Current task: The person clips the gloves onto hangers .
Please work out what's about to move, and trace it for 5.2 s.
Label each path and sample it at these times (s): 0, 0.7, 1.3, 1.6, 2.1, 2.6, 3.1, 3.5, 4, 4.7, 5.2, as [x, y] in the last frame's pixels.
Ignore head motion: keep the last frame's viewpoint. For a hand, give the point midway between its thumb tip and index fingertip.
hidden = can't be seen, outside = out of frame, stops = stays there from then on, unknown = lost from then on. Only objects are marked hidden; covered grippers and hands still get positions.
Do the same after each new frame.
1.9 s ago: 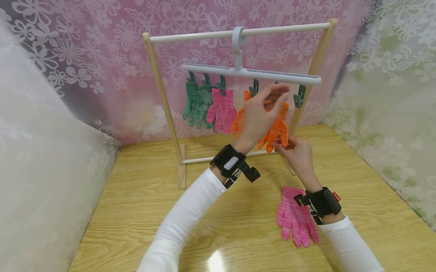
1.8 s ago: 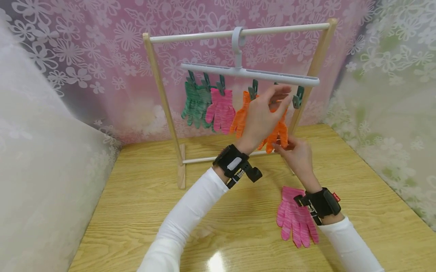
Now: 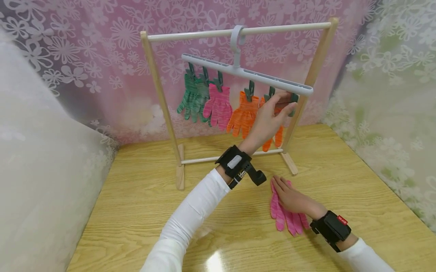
pink knit glove: [287, 206] [281, 196] [281, 197] [280, 197] [279, 198] [275, 189] [278, 170] [282, 149] [283, 141] [285, 138] [285, 138]
left hand: [297, 101] [294, 102] [292, 104] [292, 104] [291, 104] [291, 104] [293, 102] [293, 102] [293, 101] [293, 101] [288, 105]
right hand: [278, 190] [271, 181] [275, 176] [274, 176] [274, 173] [276, 164] [285, 147] [291, 129] [293, 121] [295, 114] [293, 129]

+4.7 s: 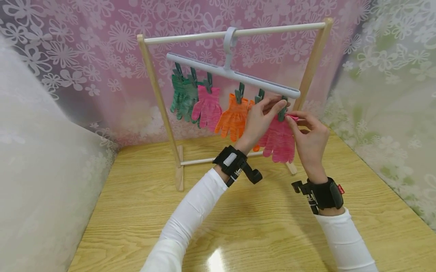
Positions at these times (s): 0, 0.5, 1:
pink knit glove: [280, 138] [280, 138] [290, 133]
left hand: [288, 101] [284, 105] [284, 129]
right hand: [291, 114] [289, 128] [301, 120]

